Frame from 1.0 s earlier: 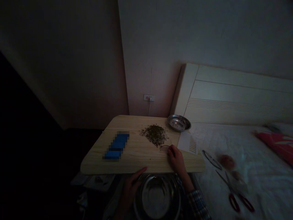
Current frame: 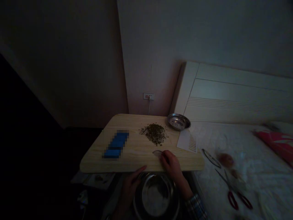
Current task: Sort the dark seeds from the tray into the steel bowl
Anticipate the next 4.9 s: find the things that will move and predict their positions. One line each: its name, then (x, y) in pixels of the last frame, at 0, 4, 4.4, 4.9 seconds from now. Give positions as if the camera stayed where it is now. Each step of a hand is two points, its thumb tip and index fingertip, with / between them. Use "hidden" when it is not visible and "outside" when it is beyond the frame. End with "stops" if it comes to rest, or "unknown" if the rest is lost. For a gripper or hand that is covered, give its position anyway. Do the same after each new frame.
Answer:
clear plastic protractor: (158, 154) (159, 151) (169, 141) (168, 143)
right hand: (163, 157)/(162, 158) (169, 154)/(170, 138) (172, 143)/(170, 140) (172, 145)/(169, 140)

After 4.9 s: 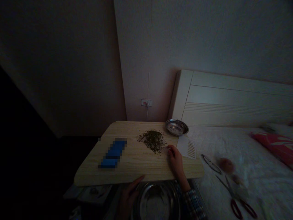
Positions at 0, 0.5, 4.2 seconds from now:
clear plastic protractor: (167, 150) (167, 150) (169, 166)
right hand: (171, 151)/(168, 147) (170, 152)/(167, 147) (184, 208)/(182, 193)

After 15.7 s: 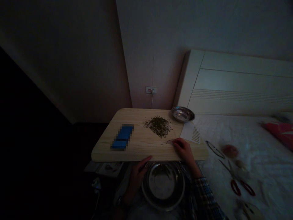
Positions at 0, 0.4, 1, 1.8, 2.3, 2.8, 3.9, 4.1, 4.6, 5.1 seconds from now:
clear plastic protractor: (172, 143) (171, 144) (171, 146) (170, 148) (170, 151) (172, 143) stops
right hand: (175, 144)/(173, 142) (175, 145)/(173, 144) (174, 147)/(172, 145) (172, 149)/(171, 147) (172, 152)/(170, 151) (176, 145)/(174, 142) stops

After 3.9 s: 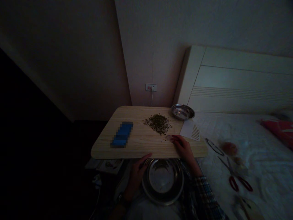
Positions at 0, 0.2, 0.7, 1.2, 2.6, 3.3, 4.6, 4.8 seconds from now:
clear plastic protractor: (171, 139) (170, 139) (170, 140) (170, 140) (168, 145) (169, 150) (170, 138) (169, 139)
right hand: (176, 141)/(173, 137) (176, 142)/(173, 137) (176, 142)/(173, 138) (176, 142)/(173, 138) (173, 146)/(170, 143) (173, 148)/(170, 149) (177, 142)/(173, 137) (175, 142)/(172, 137)

